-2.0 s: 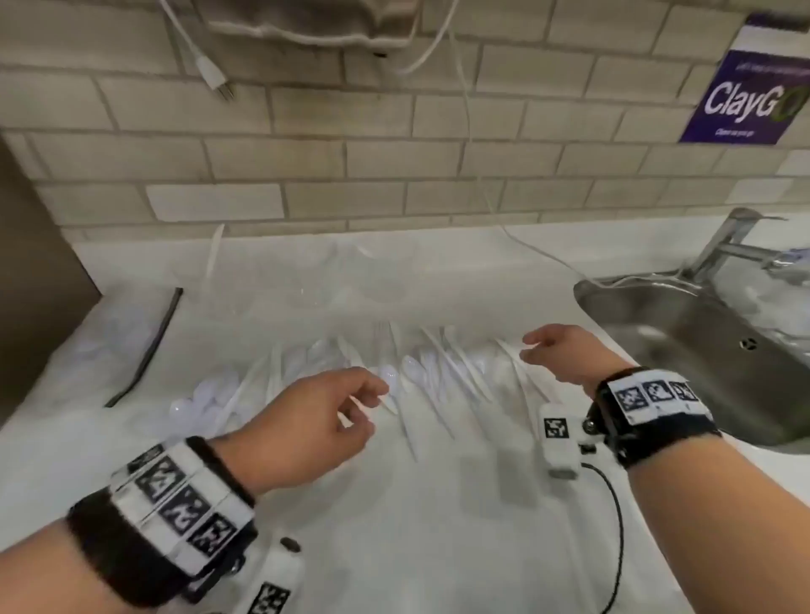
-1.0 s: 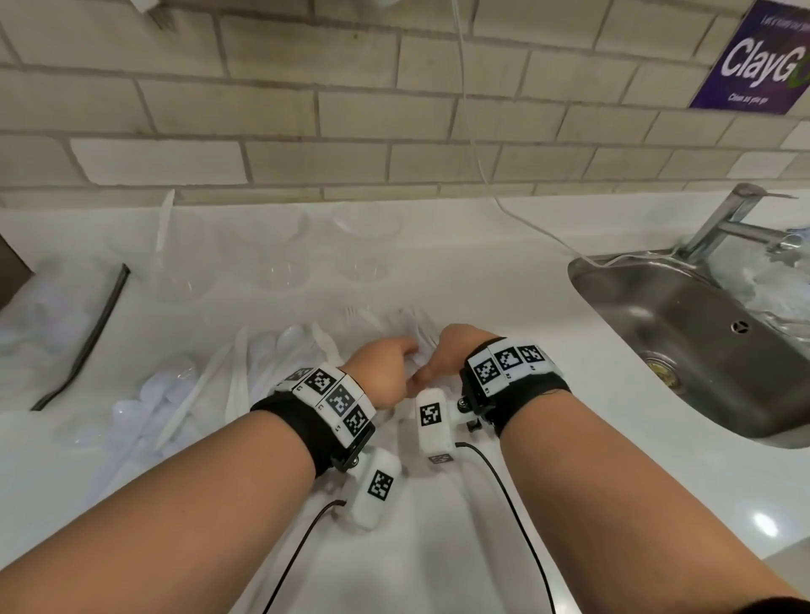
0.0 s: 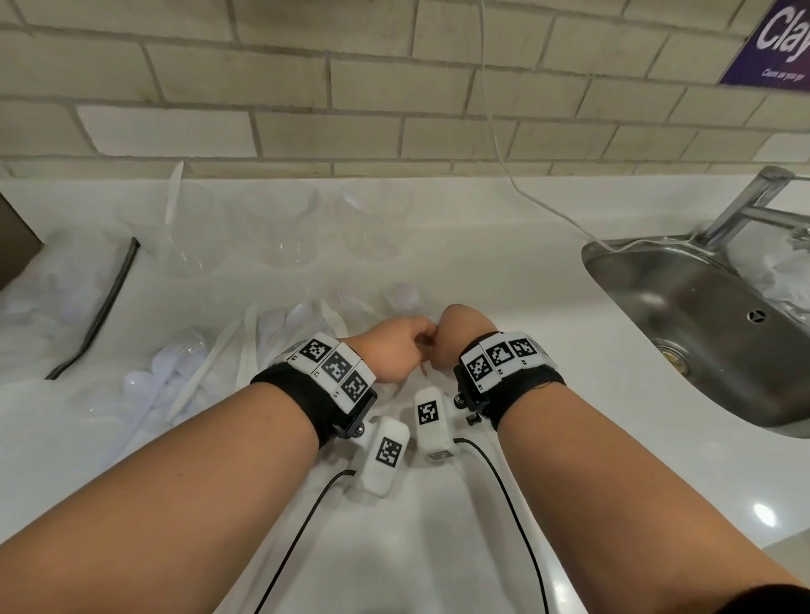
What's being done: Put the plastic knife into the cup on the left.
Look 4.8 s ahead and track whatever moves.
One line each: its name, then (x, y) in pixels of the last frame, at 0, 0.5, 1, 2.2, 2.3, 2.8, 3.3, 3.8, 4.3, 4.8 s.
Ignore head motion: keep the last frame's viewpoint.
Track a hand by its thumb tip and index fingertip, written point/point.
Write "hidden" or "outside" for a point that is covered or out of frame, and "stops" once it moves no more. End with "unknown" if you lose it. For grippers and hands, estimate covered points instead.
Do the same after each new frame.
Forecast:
bunch of white plastic cutlery: (411, 308) (420, 329) (427, 323) (277, 234) (276, 225) (214, 258) (179, 285) (174, 261) (140, 299) (162, 304)
left hand: (424, 354)/(442, 339) (400, 289)/(387, 273) (401, 292)/(409, 284) (244, 272)/(309, 292) (228, 260)/(295, 276) (276, 259)/(234, 202) (197, 232)/(160, 208) (234, 263)/(245, 280) (198, 294)/(213, 292) (208, 311)/(223, 297)
right hand: (443, 348)/(447, 342) (442, 348)/(445, 341) (440, 342)/(438, 336) (246, 262)/(256, 252) (245, 266)/(256, 263) (239, 328)/(242, 306) (229, 351)/(228, 333) (218, 328)/(224, 281) (200, 214)/(197, 216) (207, 195)/(184, 199)

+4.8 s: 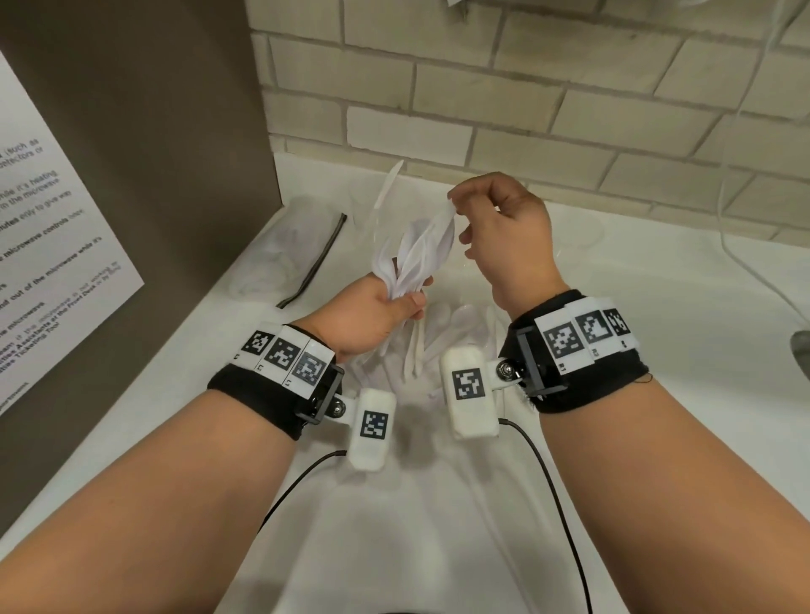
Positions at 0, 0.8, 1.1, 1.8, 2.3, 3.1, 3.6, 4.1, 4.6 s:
bunch of white plastic cutlery: (408, 276) (398, 284) (402, 282) (405, 286) (410, 289) (333, 267) (329, 272) (354, 274) (378, 286)
white plastic knife: (443, 228) (549, 145) (490, 226) (476, 248) (488, 239) (408, 105) (386, 197) stops
left hand: (424, 291)/(434, 282) (415, 299)/(427, 293) (417, 296)/(431, 290) (418, 306)/(432, 295) (420, 308)/(436, 296) (355, 262)/(360, 260) (349, 266)/(353, 261) (381, 267)/(382, 271) (395, 273)/(402, 286)
right hand: (464, 196)/(452, 196) (581, 103)/(546, 113) (452, 209)/(459, 216) (444, 258)/(433, 247) (451, 235)/(449, 229) (395, 95)/(393, 82) (386, 144)/(409, 141) (356, 215)/(375, 221) (419, 207)/(416, 201)

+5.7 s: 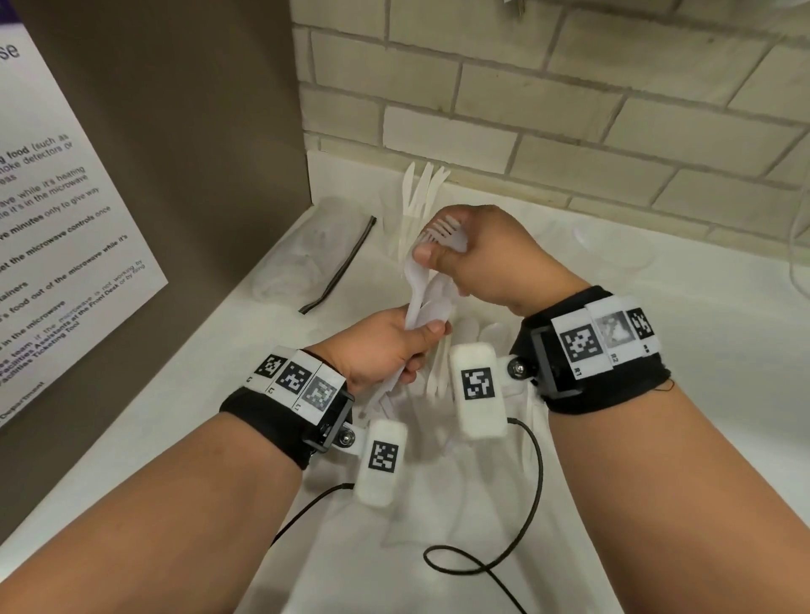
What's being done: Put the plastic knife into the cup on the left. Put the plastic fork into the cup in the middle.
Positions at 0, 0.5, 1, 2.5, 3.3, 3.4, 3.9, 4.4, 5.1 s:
bunch of white plastic cutlery: (420, 317) (421, 316) (423, 303) (507, 352) (556, 325) (622, 263) (621, 246) (598, 259) (598, 259)
white plastic fork: (445, 243) (507, 208) (552, 159) (518, 230) stops
left hand: (447, 320)/(451, 338) (433, 305)/(447, 322) (438, 281)/(457, 304) (524, 320)/(551, 358) (525, 317)/(530, 329) (489, 314)/(495, 314) (475, 433)/(479, 358) (509, 424)/(508, 352) (498, 438)/(495, 360)
right hand: (411, 251)/(421, 244) (509, 171)/(507, 156) (556, 135)/(566, 114) (540, 282)/(536, 284) (608, 255)/(586, 259) (695, 205)/(663, 204) (647, 215)/(631, 196) (618, 448)/(660, 451) (575, 376)/(575, 380)

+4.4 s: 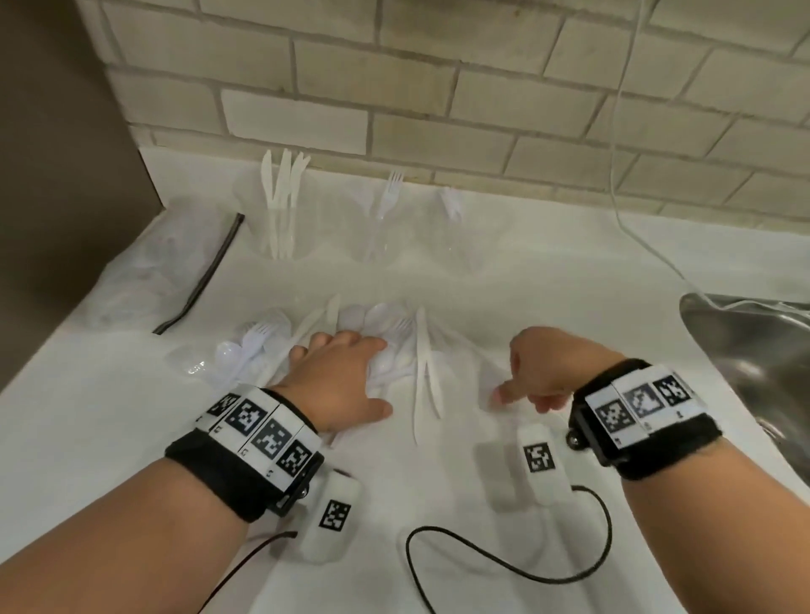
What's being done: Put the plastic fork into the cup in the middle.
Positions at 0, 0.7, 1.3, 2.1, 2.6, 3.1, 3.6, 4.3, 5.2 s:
bunch of white plastic cutlery: (402, 348) (405, 353) (407, 358) (419, 357) (420, 356) (395, 357) (438, 232) (384, 241) (328, 278)
left hand: (397, 403)/(389, 332) (389, 419)/(380, 343) (405, 347)/(409, 376) (383, 350)/(395, 326) (396, 356)/(426, 321) (356, 324)/(377, 278) (357, 290)/(392, 316) (334, 279)/(388, 293) (353, 255)/(338, 230)
right hand: (495, 401)/(529, 394) (456, 342)/(461, 345) (387, 405)/(425, 394) (433, 379)/(445, 359) (437, 371)/(431, 344) (429, 358)/(430, 349) (411, 244)/(408, 232) (340, 280)/(346, 268) (319, 327)/(321, 301)

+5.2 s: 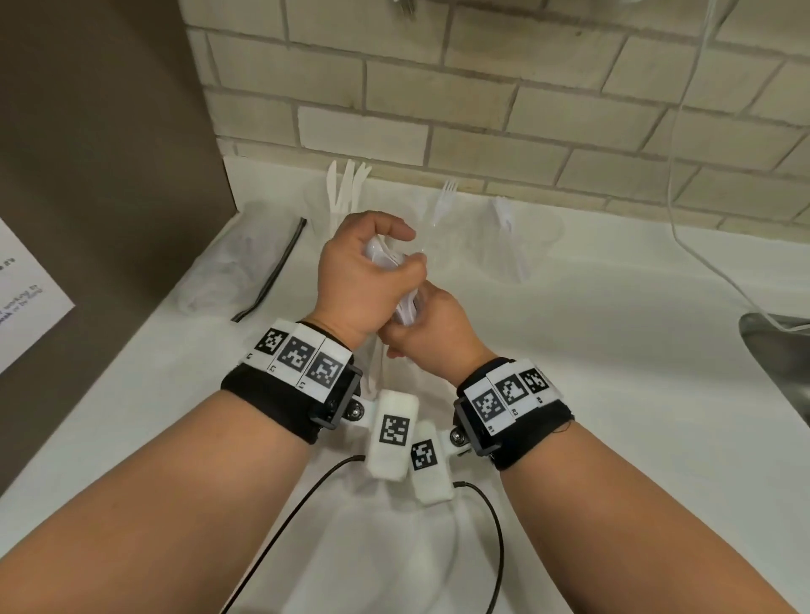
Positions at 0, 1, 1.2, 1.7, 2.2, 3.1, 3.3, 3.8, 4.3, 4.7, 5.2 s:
bunch of white plastic cutlery: (396, 276) (371, 268) (342, 269) (361, 297) (358, 303) (357, 309) (353, 308) (304, 276) (283, 277) (284, 275) (327, 284)
white plastic knife: hidden hidden hidden (389, 259) (406, 265) (420, 262) (422, 263) (429, 241) (386, 113) (351, 200) (351, 200)
white plastic knife: hidden hidden hidden hidden (376, 275) (381, 276) (387, 273) (391, 253) (359, 117) (345, 198) (345, 198)
left hand: (421, 256)/(411, 232) (400, 260)/(414, 267) (366, 258)/(379, 263) (391, 302)/(423, 298) (388, 299)/(425, 295) (381, 292)/(408, 299) (375, 283)/(400, 294) (327, 267)/(342, 278) (309, 255)/(315, 275) (308, 262)/(314, 276) (353, 273)/(358, 286)
right hand: (382, 322)/(384, 298) (367, 318)/(383, 318) (392, 271)/(410, 291) (397, 246)/(397, 209) (422, 208)/(429, 217) (378, 250)/(383, 261) (392, 244)/(390, 256) (409, 204)/(394, 207) (369, 98)/(353, 93) (327, 155)/(360, 143) (311, 251)/(332, 243)

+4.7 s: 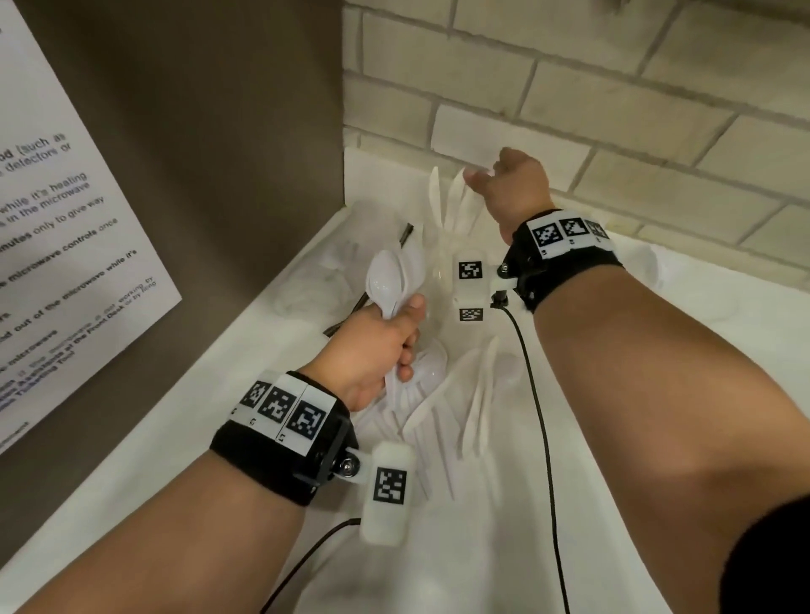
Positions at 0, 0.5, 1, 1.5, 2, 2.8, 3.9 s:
bunch of white plastic cutlery: (394, 306) (445, 334) (461, 356) (466, 352) (479, 369) (517, 359) (507, 329)
white plastic fork: hidden hidden (498, 356) (549, 299) (529, 311) (613, 283) (581, 244)
left hand: (423, 296)/(426, 314) (479, 327)/(481, 344) (500, 339)/(513, 356) (492, 357)/(509, 362) (506, 378)/(510, 390) (546, 356)/(522, 387) (539, 316)/(535, 343)
right hand: (463, 168)/(500, 156) (444, 300)/(463, 288) (521, 300)/(514, 305) (519, 301)/(516, 282) (508, 317)/(481, 310) (574, 274)/(573, 275) (580, 192)/(604, 181)

